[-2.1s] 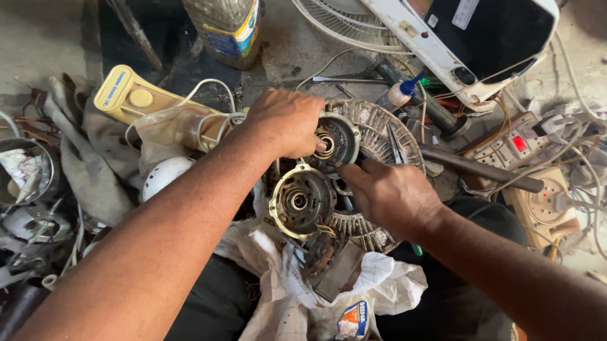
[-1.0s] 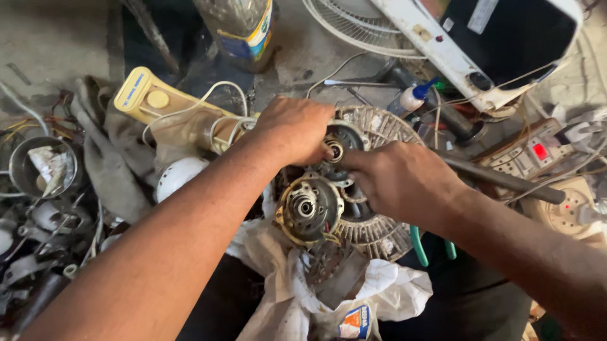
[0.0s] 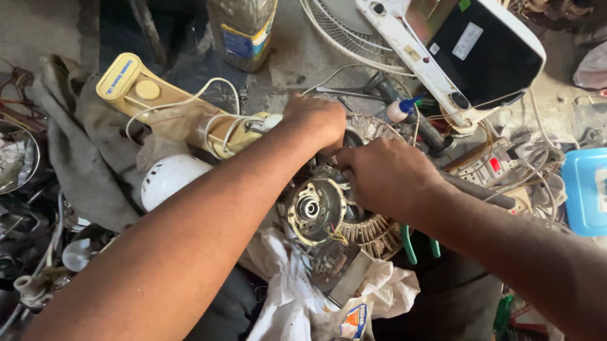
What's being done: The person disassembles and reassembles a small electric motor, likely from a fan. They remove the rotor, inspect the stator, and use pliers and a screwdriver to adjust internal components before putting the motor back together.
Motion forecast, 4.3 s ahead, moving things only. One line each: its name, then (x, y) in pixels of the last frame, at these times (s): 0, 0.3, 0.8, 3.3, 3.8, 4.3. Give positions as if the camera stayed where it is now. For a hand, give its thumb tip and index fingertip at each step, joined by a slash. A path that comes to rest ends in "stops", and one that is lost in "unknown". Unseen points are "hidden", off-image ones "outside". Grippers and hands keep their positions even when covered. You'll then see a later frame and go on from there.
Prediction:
grey metal motor end cover: (345, 148) (339, 148) (324, 154) hidden hidden hidden
right hand: (354, 172)/(338, 167) (352, 180)/(338, 164) (373, 249)/(375, 220) unknown

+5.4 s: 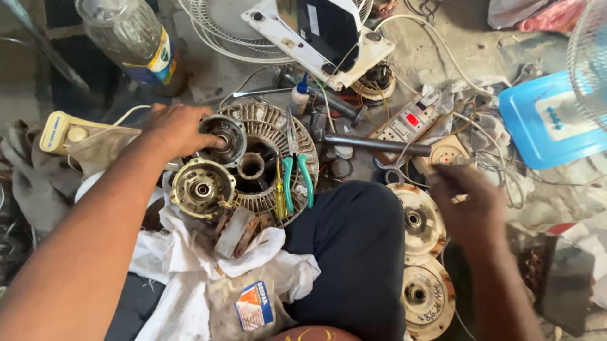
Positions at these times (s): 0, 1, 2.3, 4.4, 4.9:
grey metal motor end cover: (221, 140) (235, 135) (204, 145) hidden (253, 137)
left hand: (226, 148)/(216, 112) (238, 142)/(225, 110) (212, 151)/(195, 115) unknown
right hand: (442, 180)/(444, 166) (306, 280)/(299, 257) (316, 262)/(308, 259) unknown

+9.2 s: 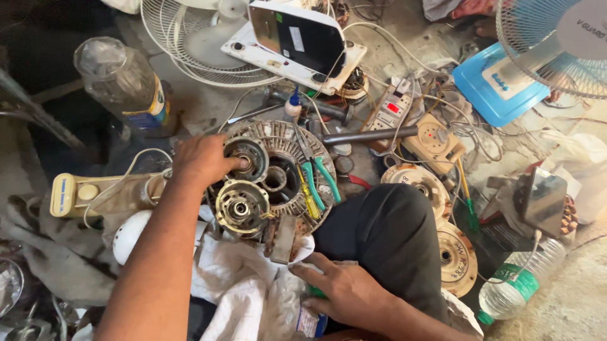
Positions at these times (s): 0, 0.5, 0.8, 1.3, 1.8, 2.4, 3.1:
green-handled screwdriver: (321, 290) (326, 294) (330, 297) (336, 301) stops
stained white cloth: (251, 289) (254, 284) (252, 283) (254, 276) (254, 276) (255, 278) (278, 273)
grey metal motor end cover: (244, 161) (242, 162) (243, 161) (244, 161) (245, 160) (245, 160) (227, 162)
right hand: (310, 306)/(299, 276) (304, 287)/(284, 270) (308, 282)/(280, 264) (302, 275)/(309, 265) (311, 264)/(308, 256) (308, 261)/(312, 249) (374, 231)/(384, 226)

